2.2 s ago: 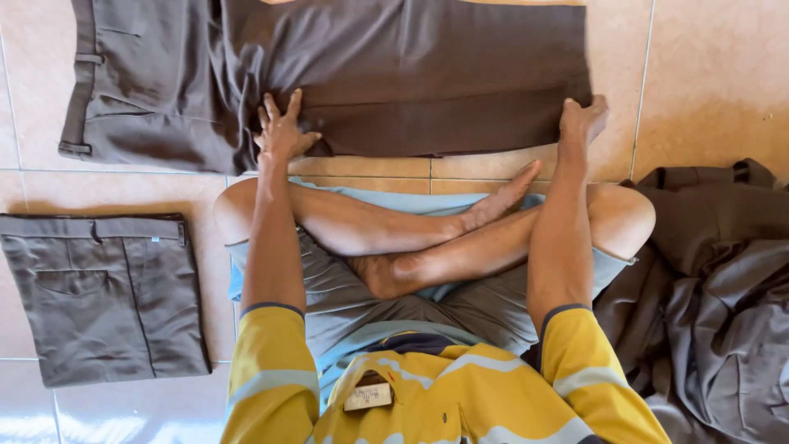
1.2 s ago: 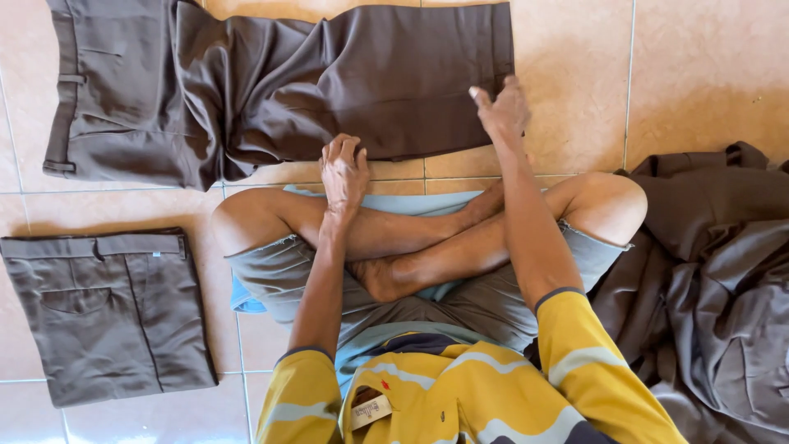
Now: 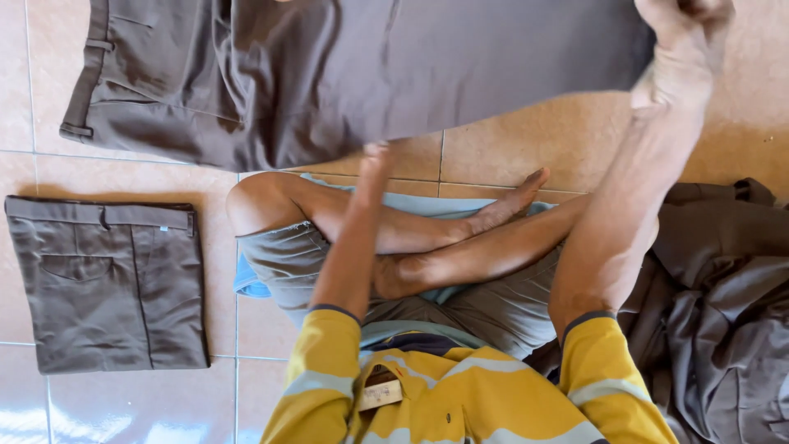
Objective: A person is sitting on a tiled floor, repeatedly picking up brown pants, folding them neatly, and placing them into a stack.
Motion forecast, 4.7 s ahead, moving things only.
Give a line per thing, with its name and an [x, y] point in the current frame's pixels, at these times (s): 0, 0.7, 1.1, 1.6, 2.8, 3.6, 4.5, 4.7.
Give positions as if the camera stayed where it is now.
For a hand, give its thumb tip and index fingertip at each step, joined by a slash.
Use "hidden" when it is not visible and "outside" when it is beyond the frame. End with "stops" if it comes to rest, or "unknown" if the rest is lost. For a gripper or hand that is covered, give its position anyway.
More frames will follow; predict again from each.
brown pants: [339, 76] [334, 87] [332, 91] [333, 85] [277, 80] [357, 85] [350, 84] [352, 79]
left hand: [393, 158]/[393, 146] [392, 186]/[378, 177] [397, 162]/[388, 156] [379, 108]/[349, 85] [447, 158]/[443, 161] [390, 109]/[367, 108] [358, 147]/[348, 144] [362, 133]/[348, 135]

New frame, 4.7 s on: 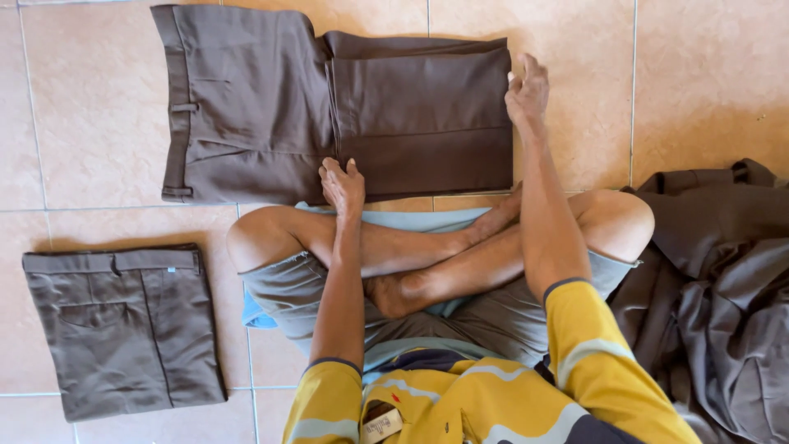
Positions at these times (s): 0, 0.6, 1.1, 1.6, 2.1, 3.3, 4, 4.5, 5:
brown pants: [335, 113] [340, 117] [336, 117] [353, 110] [360, 112] [337, 118] [420, 109] [425, 108] [400, 118]
left hand: [351, 163]/[338, 167] [346, 162]/[338, 165] [345, 164]/[337, 167] [373, 159]/[353, 158] [371, 153]/[362, 149] [378, 167]/[404, 157] [364, 166]/[353, 166] [368, 154]/[348, 151] [376, 119]/[382, 98]
right hand: [521, 79]/[518, 59] [500, 72]/[510, 54] [540, 32]/[560, 29] [510, 109]/[528, 104] [517, 124]/[539, 130] [411, 126]/[427, 136] [502, 116]/[517, 131] [499, 130]/[526, 122] [416, 47]/[382, 51]

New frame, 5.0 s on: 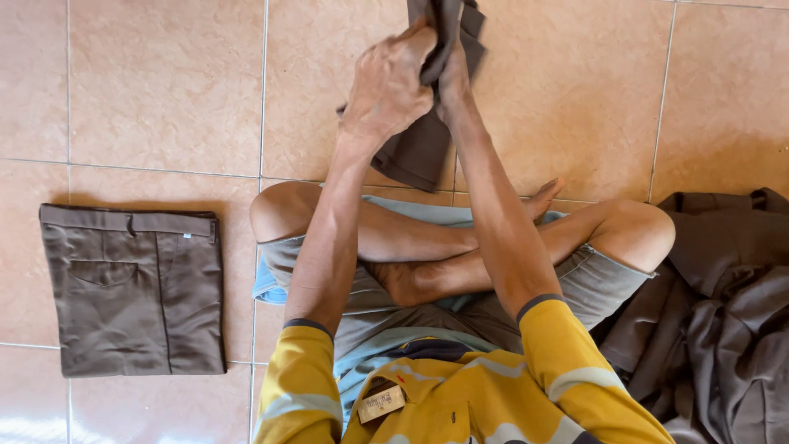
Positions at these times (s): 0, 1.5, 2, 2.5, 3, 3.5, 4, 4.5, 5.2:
brown pants: [434, 92] [447, 70] [454, 76] [462, 76] [466, 80] stops
left hand: [413, 87]/[423, 66] [343, 109]/[335, 106] [390, 156]/[381, 156] [420, 151]/[415, 154] [379, 142]/[385, 143] [386, 135]/[382, 133] [349, 125]/[352, 119] [364, 127]/[363, 128] [359, 127]/[359, 125]
right hand: [459, 24]/[421, 29] [506, 133]/[515, 138] [543, 104]/[561, 86] [491, 128]/[520, 99] [475, 180]/[491, 150] [479, 187]/[489, 148] stops

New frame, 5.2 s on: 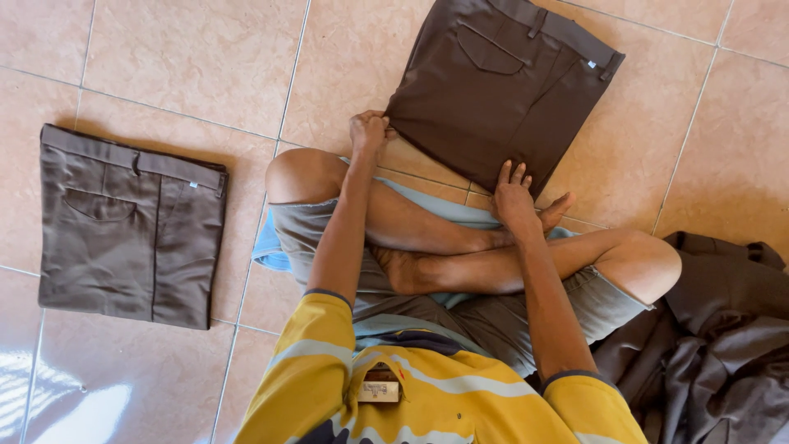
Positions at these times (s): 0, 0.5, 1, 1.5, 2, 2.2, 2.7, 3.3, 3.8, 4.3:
brown pants: [499, 91] [503, 91] [502, 89] [501, 89] [499, 91] [498, 91] [500, 91] [494, 92] [472, 92] [465, 77]
left hand: [387, 115]/[387, 113] [405, 110]/[400, 102] [404, 110]/[387, 113] [389, 102]/[376, 99] [391, 130]/[386, 129] [386, 132]/[382, 121] [385, 125]/[382, 123] [382, 114]/[368, 110] [409, 124]/[372, 104] [391, 69]/[368, 30]
right hand: [498, 199]/[511, 162] [502, 200]/[513, 163] [495, 199]/[512, 163] [495, 199]/[512, 162] [497, 200]/[513, 163] [496, 201]/[511, 163] [493, 199]/[511, 161] [528, 158]/[553, 161] [560, 111]/[572, 110] [512, 146]/[536, 150]

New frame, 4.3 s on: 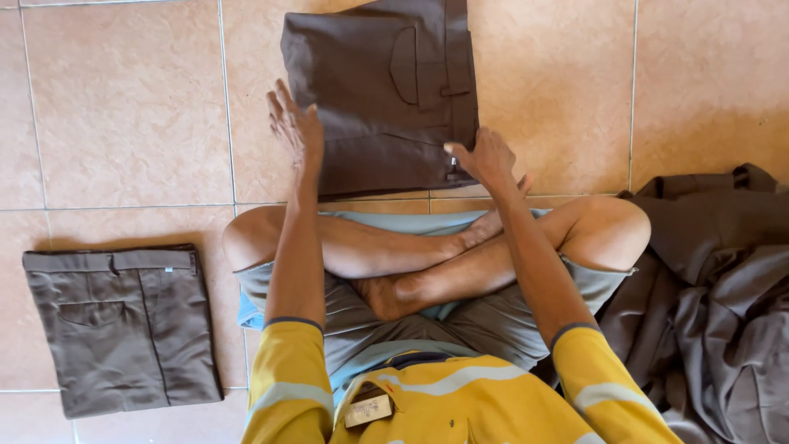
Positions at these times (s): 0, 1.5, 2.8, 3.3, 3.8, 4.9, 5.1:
brown pants: [385, 99] [387, 107] [397, 114] [390, 114] [337, 121] outside [57, 379]
left hand: [314, 111]/[278, 84] [353, 139]/[325, 116] [332, 141]/[293, 132] [328, 140]/[309, 139] [270, 147]/[250, 145] outside [113, 428]/[122, 438]
right hand: [452, 151]/[478, 147] [434, 137]/[456, 104] [457, 122]/[488, 113] [454, 115]/[467, 112] [417, 81]/[423, 72] outside [53, 314]/[24, 288]

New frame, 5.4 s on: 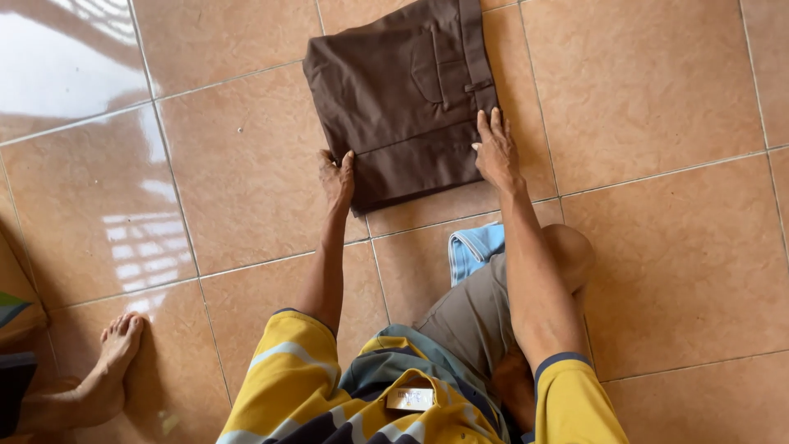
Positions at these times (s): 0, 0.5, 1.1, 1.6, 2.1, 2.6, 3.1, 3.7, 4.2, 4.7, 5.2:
brown pants: [404, 104] [632, 287] stops
brown pants: hidden hidden hidden outside outside outside outside outside outside [744, 409] [733, 371]
left hand: [349, 151]/[335, 155] [431, 144]/[393, 115] [758, 407]/outside outside outside outside outside outside outside [651, 322]/[663, 270] [621, 323]/[651, 271]
right hand: [475, 147]/[480, 112] [540, 156]/[577, 130] outside outside outside outside outside outside outside outside [725, 432]/[737, 441]

